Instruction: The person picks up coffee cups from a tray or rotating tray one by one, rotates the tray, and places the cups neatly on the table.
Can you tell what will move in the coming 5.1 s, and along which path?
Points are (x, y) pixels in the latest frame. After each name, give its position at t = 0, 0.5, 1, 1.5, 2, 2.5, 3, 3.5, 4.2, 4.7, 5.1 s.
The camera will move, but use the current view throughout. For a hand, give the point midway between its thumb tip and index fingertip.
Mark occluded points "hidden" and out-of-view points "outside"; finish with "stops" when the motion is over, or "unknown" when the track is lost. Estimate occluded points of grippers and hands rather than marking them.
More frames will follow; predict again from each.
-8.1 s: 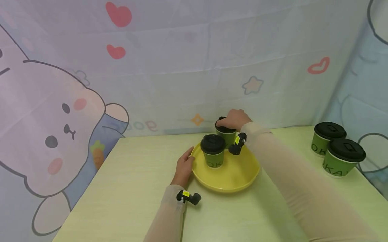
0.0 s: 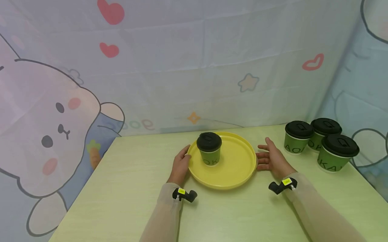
left hand: (189, 147) (188, 146) (195, 155) (220, 170) (237, 174) (236, 176) (227, 176) (220, 178) (230, 167) (234, 167) (230, 168)

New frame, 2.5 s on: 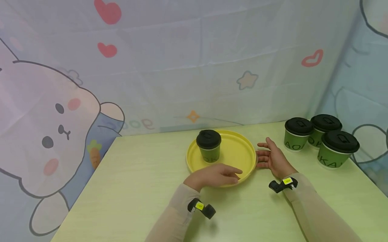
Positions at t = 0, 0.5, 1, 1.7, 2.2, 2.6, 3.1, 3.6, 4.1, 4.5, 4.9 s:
green coffee cup with black lid: (209, 146) (210, 144) (211, 142) (211, 142) (211, 141) (212, 141) (215, 139) stops
left hand: (236, 174) (226, 174) (220, 175) (230, 165) (233, 165) (230, 166) (223, 163) (219, 163) (209, 152) (187, 140) (188, 145)

